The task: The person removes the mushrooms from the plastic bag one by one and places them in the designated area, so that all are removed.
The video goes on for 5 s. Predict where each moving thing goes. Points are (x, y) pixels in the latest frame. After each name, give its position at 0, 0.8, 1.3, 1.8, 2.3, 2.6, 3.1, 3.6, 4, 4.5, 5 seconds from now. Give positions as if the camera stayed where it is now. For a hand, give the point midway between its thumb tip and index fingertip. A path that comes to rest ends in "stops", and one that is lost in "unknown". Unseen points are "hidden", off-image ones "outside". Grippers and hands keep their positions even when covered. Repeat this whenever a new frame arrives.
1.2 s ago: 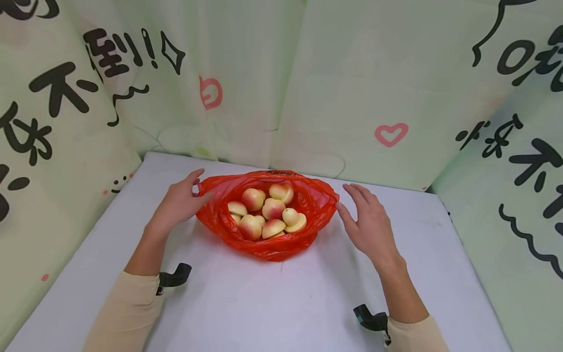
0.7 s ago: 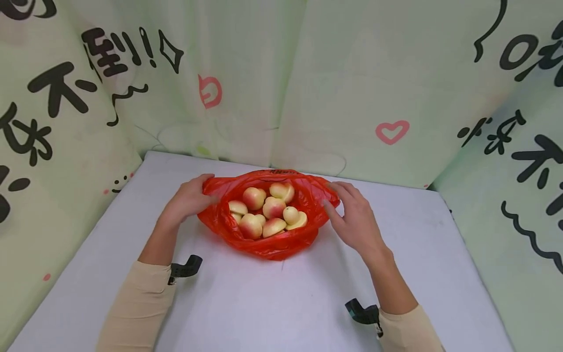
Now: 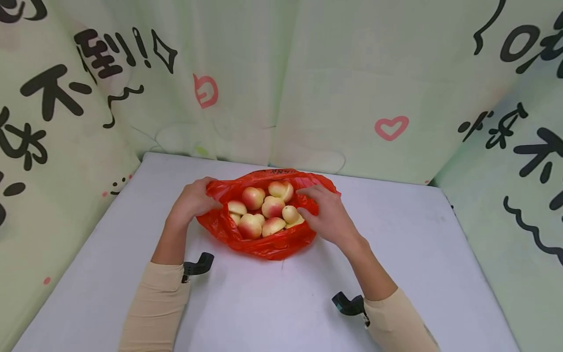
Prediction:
right hand: (304, 201) (294, 202) (298, 206) (300, 209) (300, 213) (298, 215) (297, 217) (296, 216) (297, 215) (299, 213) (301, 209)

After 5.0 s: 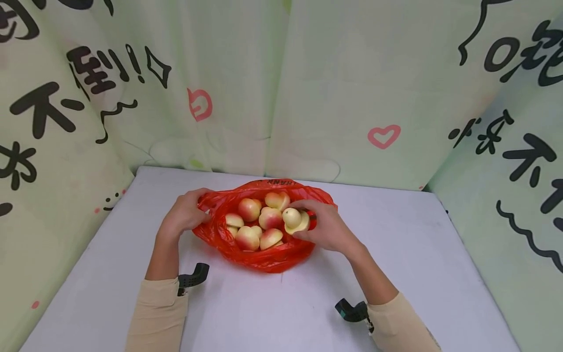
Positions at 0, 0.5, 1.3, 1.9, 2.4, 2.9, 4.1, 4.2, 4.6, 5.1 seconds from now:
red-and-cream mushroom: (296, 220) (309, 211) (333, 205) (350, 204) (362, 207) (362, 213) (364, 219) (364, 219) (362, 219) (359, 219)
right hand: (298, 220) (313, 210) (336, 205) (352, 202) (363, 205) (362, 211) (364, 221) (364, 220) (362, 220) (360, 218)

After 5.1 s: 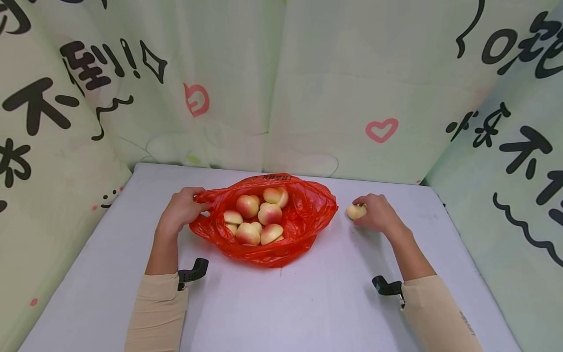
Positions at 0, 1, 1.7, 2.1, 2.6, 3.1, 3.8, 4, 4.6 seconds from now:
right hand: (358, 213) (357, 211) (355, 209) (354, 206) (349, 195) (332, 190) (307, 197) (300, 201) (282, 220)

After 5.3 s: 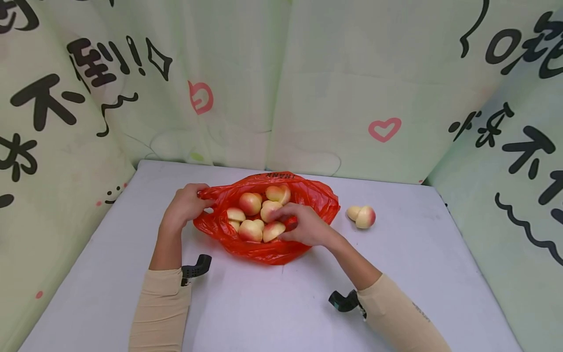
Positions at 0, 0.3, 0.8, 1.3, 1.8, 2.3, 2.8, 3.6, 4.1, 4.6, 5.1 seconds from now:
red-and-cream mushroom: (274, 232) (274, 232) (275, 233) (277, 234) (277, 233) (277, 233) (279, 234) (278, 234) (279, 231) (283, 222) (294, 216)
right hand: (281, 226) (282, 229) (282, 231) (282, 233) (282, 232) (283, 233) (283, 234) (281, 233) (282, 230) (285, 221) (295, 215)

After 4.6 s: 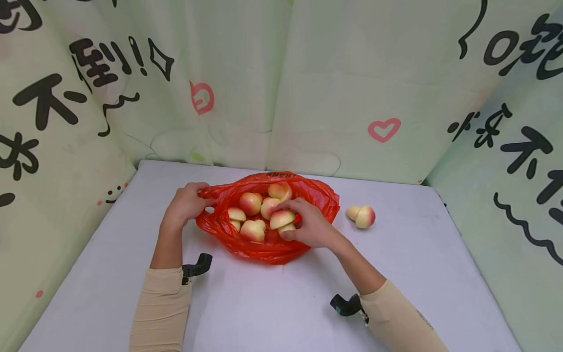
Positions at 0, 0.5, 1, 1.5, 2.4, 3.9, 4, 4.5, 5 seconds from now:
red-and-cream mushroom: (283, 222) (295, 215) (313, 212) (329, 210) (355, 214) (356, 236) stops
right hand: (286, 221) (296, 214) (314, 210) (330, 209) (355, 212) (357, 232) stops

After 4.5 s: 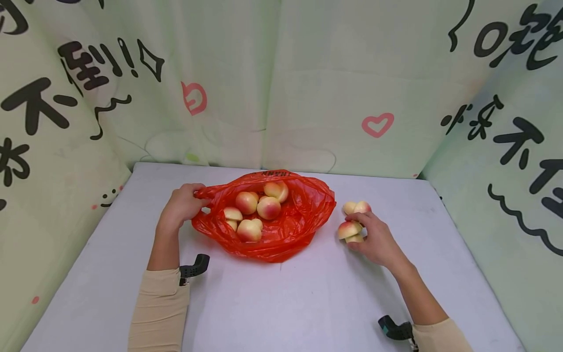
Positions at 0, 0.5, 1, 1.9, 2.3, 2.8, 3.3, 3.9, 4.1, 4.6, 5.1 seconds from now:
right hand: (353, 230) (353, 227) (354, 225) (356, 225) (356, 224) (354, 217) (347, 211) (333, 205) (327, 204) (308, 202) (291, 202)

